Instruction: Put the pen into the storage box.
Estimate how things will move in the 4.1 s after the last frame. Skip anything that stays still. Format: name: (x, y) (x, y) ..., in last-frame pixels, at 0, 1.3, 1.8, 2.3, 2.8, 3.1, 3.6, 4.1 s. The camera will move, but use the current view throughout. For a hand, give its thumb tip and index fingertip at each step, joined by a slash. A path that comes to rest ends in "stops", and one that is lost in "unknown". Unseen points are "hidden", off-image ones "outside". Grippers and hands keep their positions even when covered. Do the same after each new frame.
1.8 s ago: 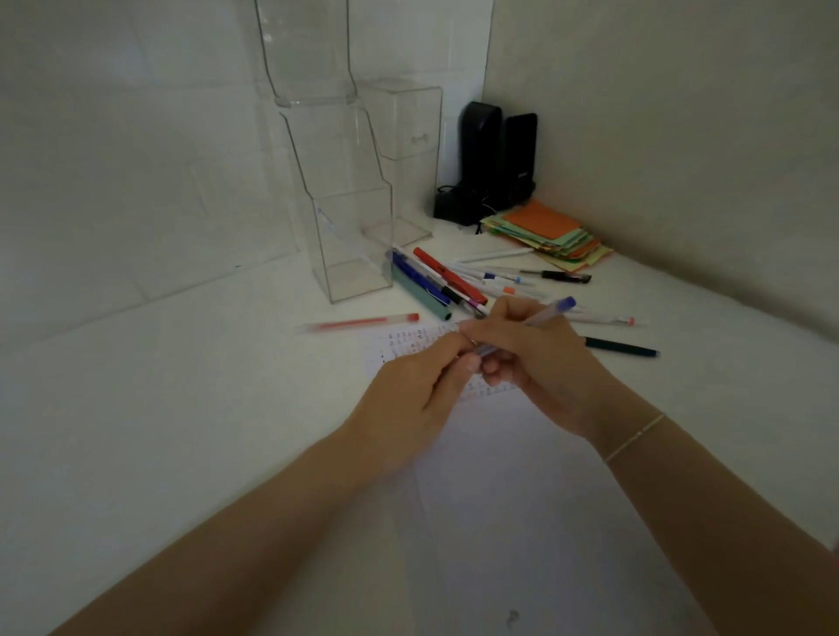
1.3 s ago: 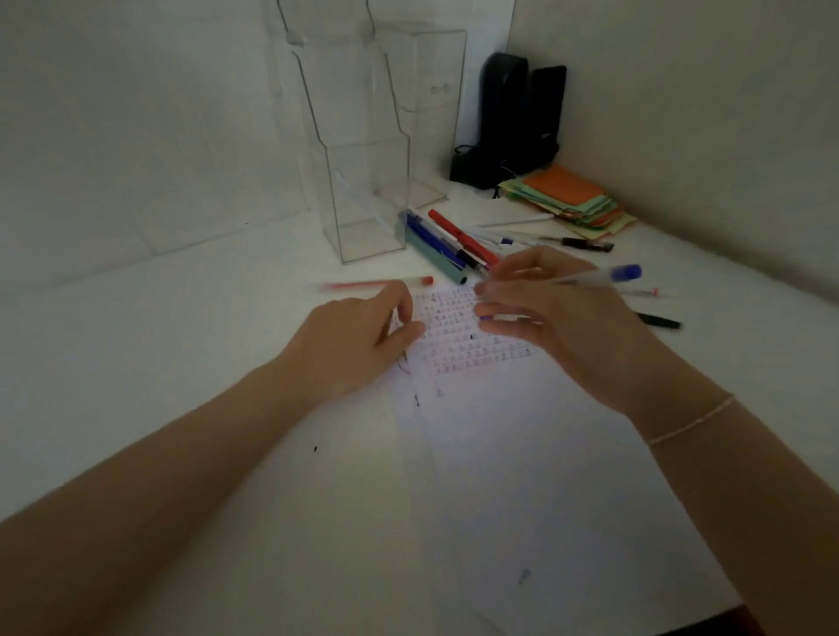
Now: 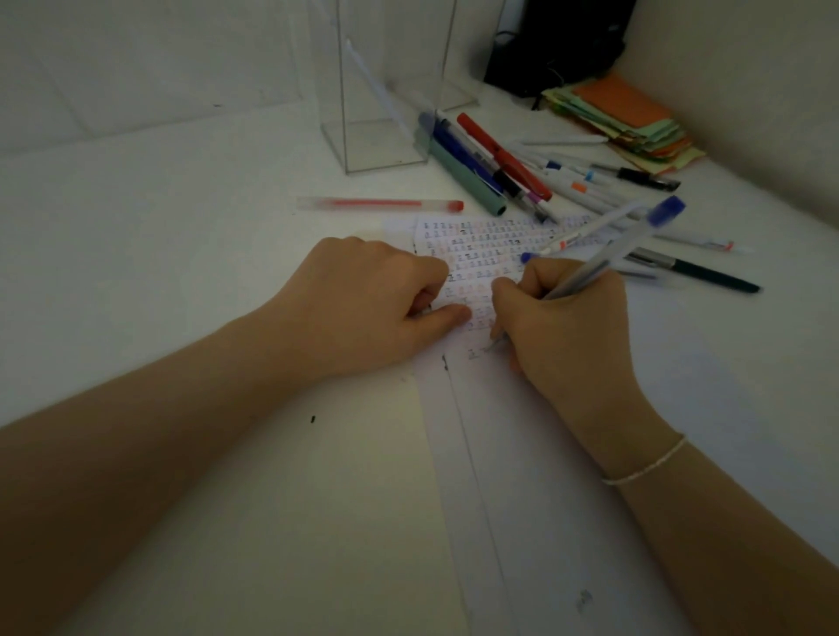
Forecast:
clear pen with blue end: (583, 275) (568, 278) (529, 289) (513, 129) outside outside outside outside
clear plastic storage box with hinged lid: (452, 39) (452, 39) (452, 39) (452, 39) (452, 39) outside outside outside
left hand: (468, 301)/(403, 303) (443, 279)/(470, 264) (470, 230)/(438, 301) (430, 79)/(417, 119) outside outside outside outside
right hand: (502, 282)/(522, 316) (522, 242)/(516, 261) (514, 249)/(483, 284) (587, 78)/(586, 67) outside outside outside outside

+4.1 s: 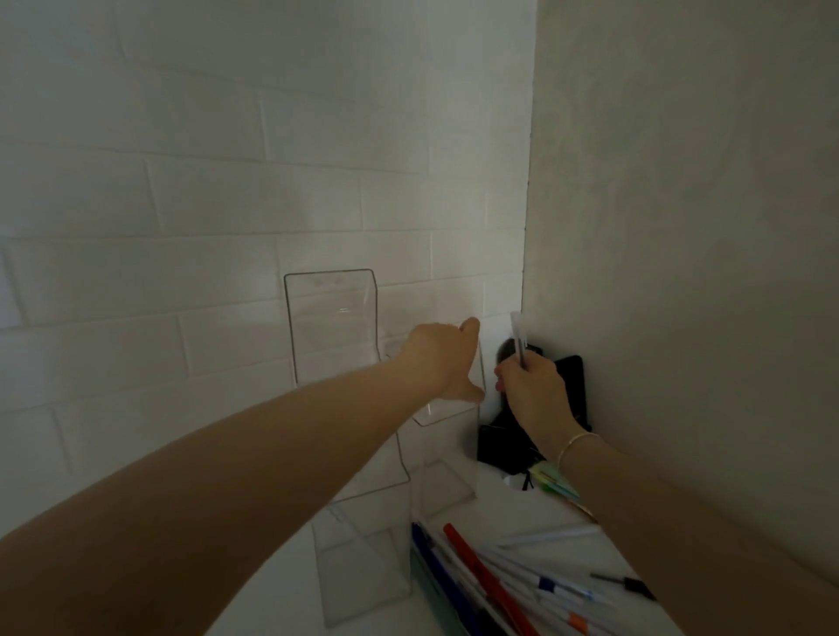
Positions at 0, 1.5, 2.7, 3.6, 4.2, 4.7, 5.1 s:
clear pen with blue end: (524, 370) (480, 477) (490, 475) stops
clear plastic storage box with hinged lid: (442, 426) (468, 446) (496, 429) stops
thick red pen: (489, 580) (489, 580) (497, 600) (467, 619) (523, 594) outside outside
left hand: (484, 392)/(469, 315) (441, 272)/(450, 266) (406, 605)/(422, 588) outside outside outside outside
right hand: (508, 359)/(497, 371) (475, 451)/(485, 451) (505, 602)/(505, 587) (480, 634)/(481, 633) (493, 566)/(502, 613) outside outside

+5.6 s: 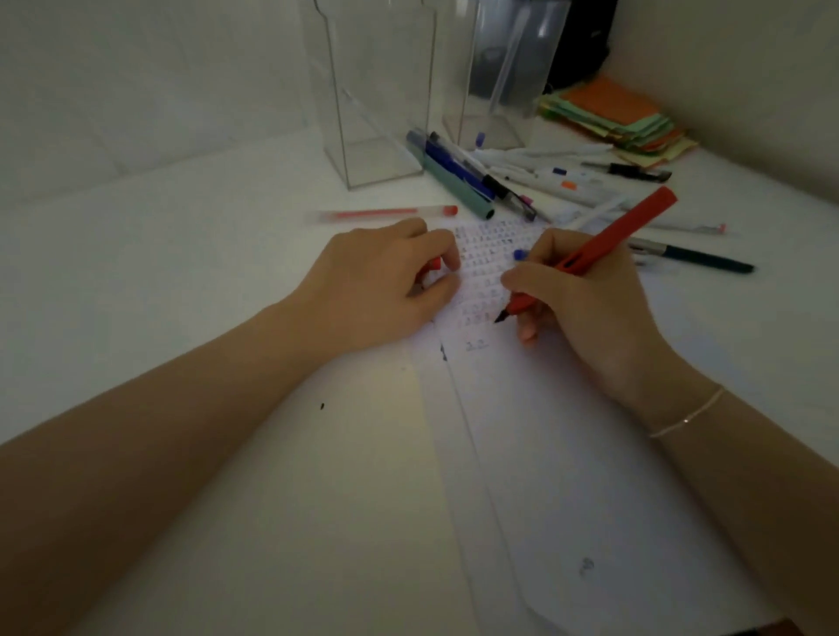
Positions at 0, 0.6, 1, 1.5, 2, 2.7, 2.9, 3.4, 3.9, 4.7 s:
thick red pen: (590, 253) (577, 258) (610, 263) (586, 268) (590, 262) (595, 254) (574, 264) (567, 263) (525, 274) (589, 220)
left hand: (457, 271)/(458, 259) (466, 280)/(454, 261) (466, 280)/(454, 260) (466, 279)/(454, 260) (466, 279)/(454, 260) (474, 283)/(454, 268) (477, 286)/(454, 272) (474, 270)/(454, 271) (480, 279)/(467, 284) (559, 229)/(530, 232)
right hand: (503, 273)/(518, 284) (491, 275)/(513, 302) (499, 239)/(510, 287) (501, 275)/(519, 305) (509, 272)/(524, 302) (554, 223)/(540, 236) (528, 244)/(530, 252) (516, 242)/(525, 250) (490, 259)/(503, 248) (571, 193)/(568, 215)

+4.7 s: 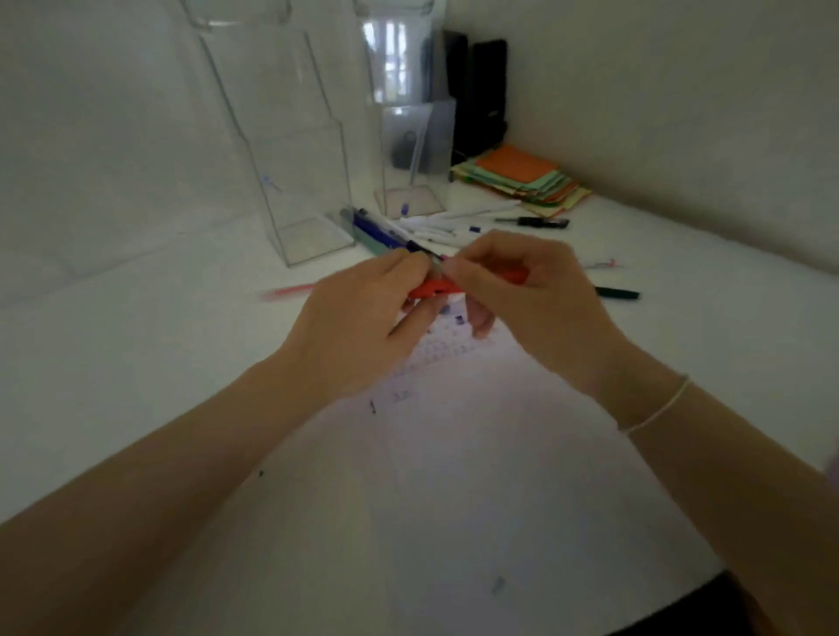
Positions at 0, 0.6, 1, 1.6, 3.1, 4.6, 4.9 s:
thick red pen: (465, 282) outside (751, 593) hidden hidden hidden hidden
dark green pen with silver cap: (603, 291) (603, 291) (603, 291) (603, 291) (497, 308) (475, 330) (508, 310)
left hand: (444, 291)/(427, 294) (808, 422)/(811, 372) (812, 427)/(810, 376) (491, 283)/(507, 270) (414, 310)/(379, 325) (411, 314)/(381, 322) (419, 310)/(392, 309)
right hand: (444, 263)/(444, 281) outside (815, 554)/(802, 536) (598, 275)/(577, 252) (424, 316)/(441, 329) (416, 340)/(438, 361) (429, 300)/(444, 319)

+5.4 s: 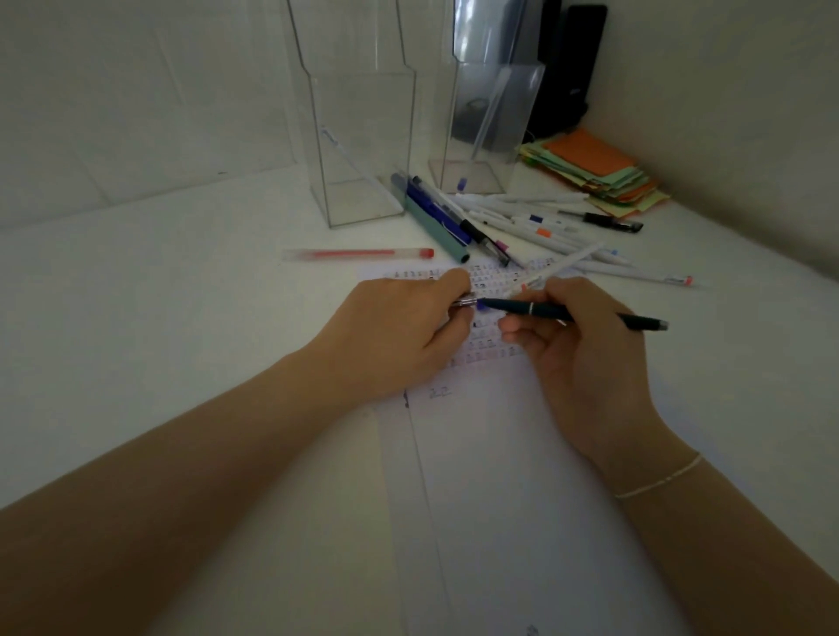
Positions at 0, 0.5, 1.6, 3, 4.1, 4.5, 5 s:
dark green pen with silver cap: (570, 313) (542, 328) outside hidden hidden hidden hidden
clear pen with blue end: (609, 316) (609, 316) (609, 316) (557, 297) (656, 217) (614, 263) (544, 311)
left hand: (472, 301)/(454, 311) (493, 298)/(485, 318) outside (492, 295)/(504, 284) (557, 248)/(529, 284) (452, 266)/(411, 291) (450, 318)/(404, 313)
right hand: (545, 281)/(535, 297) (497, 283)/(502, 332) outside (583, 288)/(557, 278) (545, 215)/(543, 241) (486, 260)/(490, 271) (479, 321)/(491, 352)

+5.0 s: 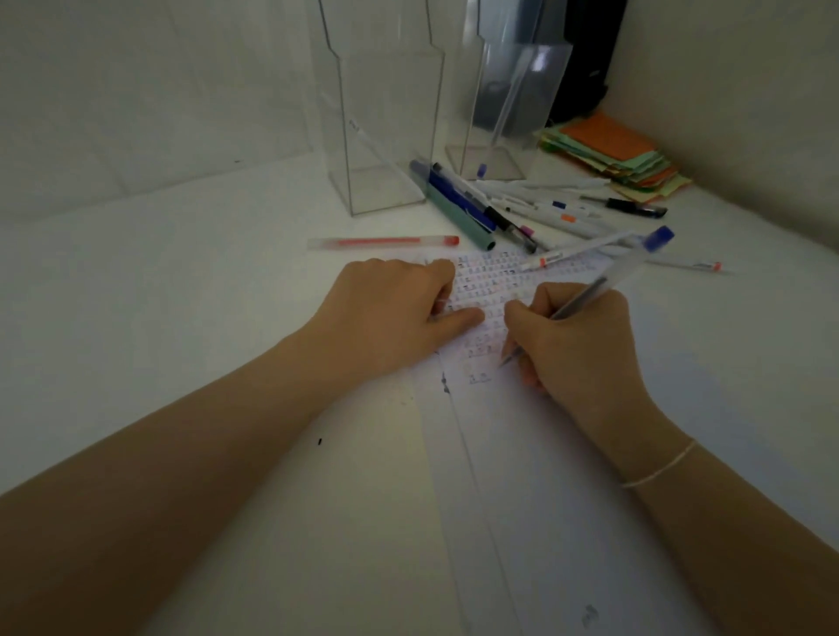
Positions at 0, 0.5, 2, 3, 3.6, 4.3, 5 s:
clear pen with blue end: (585, 296) (577, 297) (580, 302) (533, 314) outside outside (540, 83)
clear pen with black grip: (488, 210) (488, 210) (488, 210) (488, 210) (488, 210) (486, 206) (536, 171)
left hand: (483, 305)/(434, 300) (483, 306)/(438, 301) (487, 302)/(479, 313) (481, 267)/(473, 306) outside outside (534, 81)/(513, 107)
right hand: (512, 308)/(524, 339) (507, 311)/(518, 339) (548, 261)/(526, 285) (482, 276)/(493, 299) (536, 141)/(512, 136) (486, 201)/(470, 198) (524, 166)/(540, 159)

